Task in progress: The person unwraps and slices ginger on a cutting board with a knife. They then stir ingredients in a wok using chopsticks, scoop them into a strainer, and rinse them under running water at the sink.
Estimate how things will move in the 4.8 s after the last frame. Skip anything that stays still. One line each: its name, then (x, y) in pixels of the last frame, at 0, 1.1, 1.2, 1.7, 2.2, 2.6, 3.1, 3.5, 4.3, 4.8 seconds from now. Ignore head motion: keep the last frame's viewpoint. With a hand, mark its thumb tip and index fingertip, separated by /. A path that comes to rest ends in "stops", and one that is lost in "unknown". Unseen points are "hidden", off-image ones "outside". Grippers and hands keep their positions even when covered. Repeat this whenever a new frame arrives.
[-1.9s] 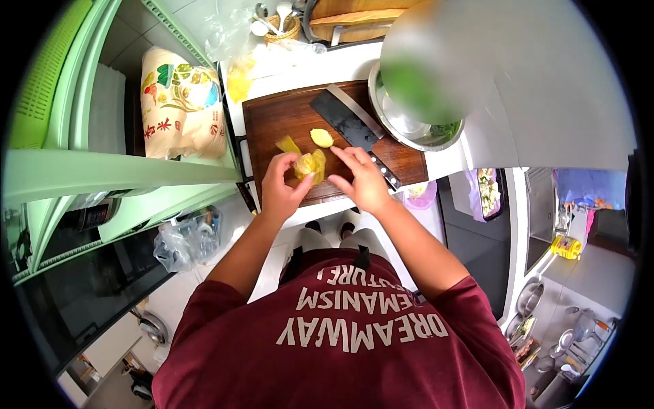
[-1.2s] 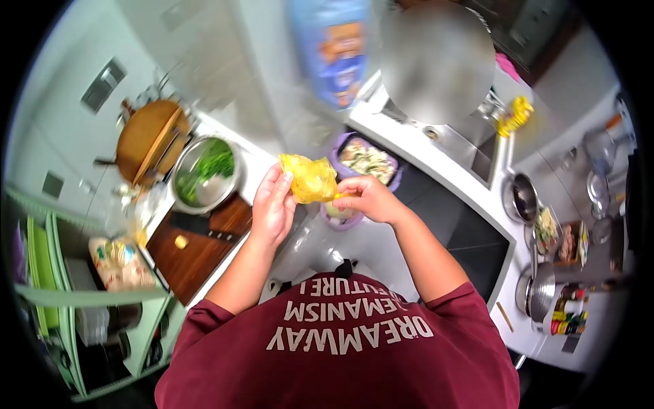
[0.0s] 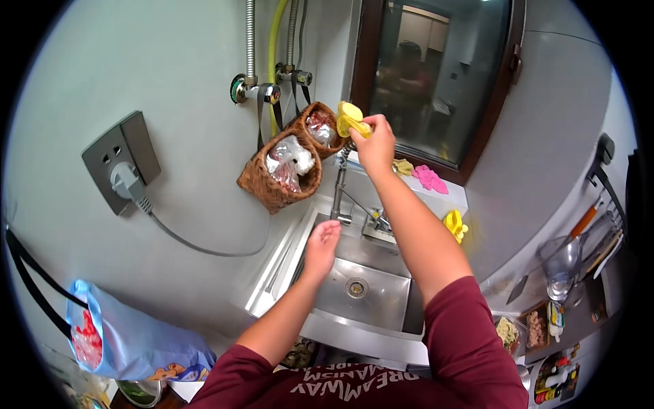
yellow plastic bag: (352, 120) (333, 134) stops
steel spring-neck faucet spout: (339, 184) (339, 184) (339, 184) (339, 184) (339, 184) (339, 184) (339, 184) (393, 187) stops
left hand: (336, 229)/(338, 222) (357, 226)/(351, 219) (355, 220)/(345, 208) (353, 240)/(364, 242) (365, 233)/(372, 235) (365, 236)/(371, 242) (371, 237)/(370, 245) (355, 247)/(356, 250) (373, 230)/(377, 235) (353, 219)/(357, 209)
right hand: (354, 130)/(368, 122) (385, 262)/(382, 260) (380, 260)/(377, 259) (350, 248)/(348, 251) (360, 241)/(360, 246) (362, 238)/(352, 241) (372, 235)/(365, 239) (380, 208)/(382, 208) (380, 231)/(375, 233) (392, 242)/(392, 239)

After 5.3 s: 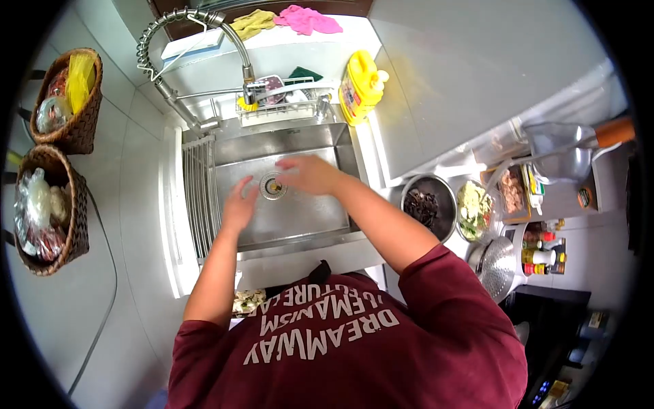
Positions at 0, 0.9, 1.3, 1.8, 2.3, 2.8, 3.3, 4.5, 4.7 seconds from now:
pair of wooden chopsticks: hidden (470, 302) (470, 302) (467, 302) (463, 299) (460, 304) (514, 359) (505, 358) (510, 352)
left hand: (256, 188)/(249, 178) (406, 229)/(412, 220) (492, 324)/(497, 322) (455, 313)/(458, 310) (470, 320)/(475, 318) (462, 313)/(466, 310) (478, 342)/(481, 340) (478, 368)/(479, 362) (476, 368)/(477, 361)
right hand: (279, 182)/(278, 167) (439, 263)/(448, 246) (493, 319)/(488, 322) (464, 307)/(469, 302) (457, 308)/(458, 305) (453, 307)/(454, 306) (522, 373)/(519, 370) (515, 367)/(513, 365) (516, 365)/(515, 363)

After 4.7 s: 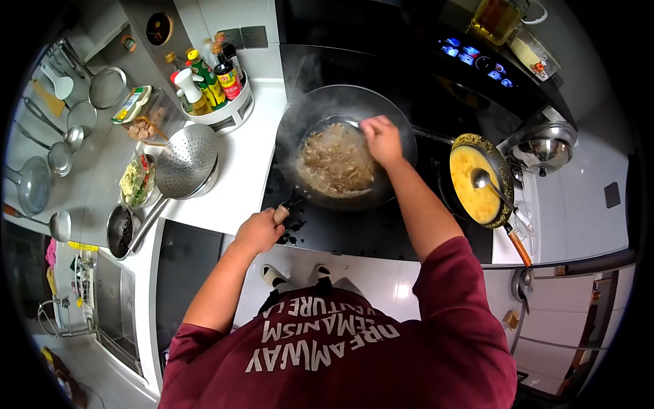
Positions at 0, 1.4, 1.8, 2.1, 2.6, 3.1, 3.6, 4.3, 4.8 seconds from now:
pair of wooden chopsticks: (359, 127) (359, 136) (380, 155) (382, 171) (365, 158) (377, 197) (331, 207) (313, 236) (314, 221)
left hand: (281, 228)/(272, 222) (281, 225)/(272, 220) (282, 225)/(272, 219) (282, 225)/(273, 219) (282, 225)/(273, 219) (304, 217)/(297, 201) (326, 225)/(332, 234) (303, 266)/(307, 270) (306, 247)/(320, 253)
right hand: (365, 125)/(365, 125) (363, 130)/(363, 132) (389, 145)/(388, 149) (384, 161)/(381, 165) (369, 152)/(368, 148) (372, 218)/(377, 217) (331, 265)/(319, 248) (342, 248)/(329, 250) (308, 282)/(319, 271)

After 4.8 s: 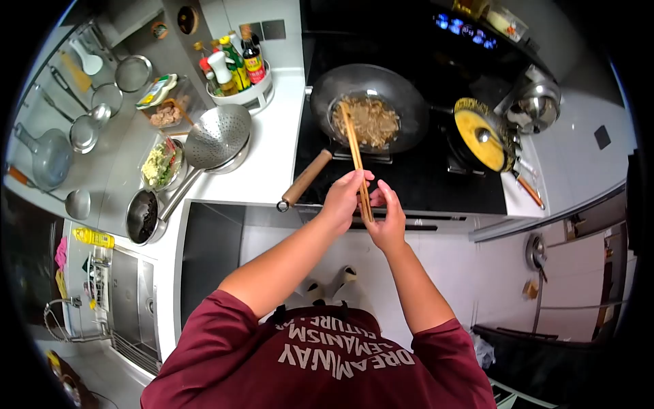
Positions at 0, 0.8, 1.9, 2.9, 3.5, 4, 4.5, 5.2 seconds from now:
pair of wooden chopsticks: (357, 162) (371, 113) (368, 113) (409, 105) (378, 86) (403, 103) (384, 79) (396, 98)
perforated steel strainer with long handle: (218, 136) (218, 136) (243, 96) (345, 78) (347, 102) (344, 97) (350, 102) (342, 94)
left hand: (359, 171)/(370, 177) (221, 170)/(209, 157) (221, 175)/(219, 175) (302, 108)/(298, 95) (316, 130)/(307, 133) (308, 123)/(298, 121) (317, 134)/(311, 135) (309, 121)/(300, 120)
right hand: (364, 204)/(377, 183) (372, 88)/(377, 101) (374, 99)/(378, 107) (413, 90)/(411, 98) (383, 72)/(379, 81) (405, 88)/(403, 98) (389, 66)/(383, 73) (401, 87)/(397, 93)

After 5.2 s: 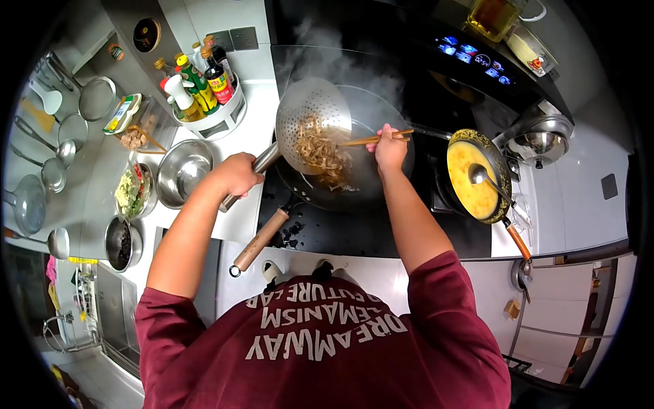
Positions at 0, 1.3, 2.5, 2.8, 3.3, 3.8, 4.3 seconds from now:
pair of wooden chopsticks: (376, 138) (367, 138) (399, 143) (392, 132) (393, 148) (383, 142) (394, 124)
left hand: (262, 179)/(254, 173) (275, 188)/(268, 191) (274, 186)/(268, 188) (280, 192)/(273, 196) (274, 189)/(268, 191) (276, 192)/(270, 195) (281, 192)/(275, 195)
right hand: (384, 124)/(377, 131) (367, 127)/(363, 133) (401, 132)/(397, 140) (402, 121)/(396, 124) (397, 133)/(391, 139) (390, 130)/(387, 136) (402, 112)/(394, 116)

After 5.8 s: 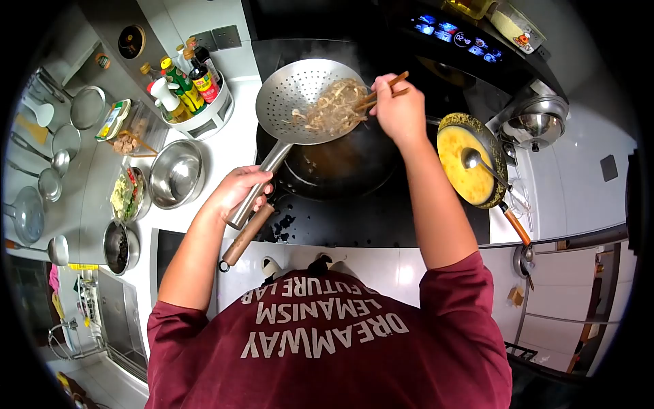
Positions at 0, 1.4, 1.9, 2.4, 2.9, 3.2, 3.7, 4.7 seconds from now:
pair of wooden chopsticks: (378, 94) (364, 138) (363, 133) (374, 108) (351, 141) (351, 145) (387, 107) (388, 117)
perforated steel strainer with long handle: (311, 101) (286, 95) (285, 96) (285, 96) (283, 94) (287, 96) (311, 104) (316, 108)
left hand: (270, 175)/(271, 177) (247, 166)/(245, 167) (251, 167)/(247, 170) (253, 168)/(251, 168) (253, 167)/(252, 168) (255, 168)/(254, 168) (277, 175)/(276, 179) (285, 191)/(285, 193)
right hand: (377, 81)/(375, 88) (365, 126)/(362, 135) (361, 124)/(360, 130) (382, 94)/(375, 101) (359, 124)/(351, 132) (353, 134)/(349, 140) (394, 97)/(385, 100) (389, 113)/(386, 112)

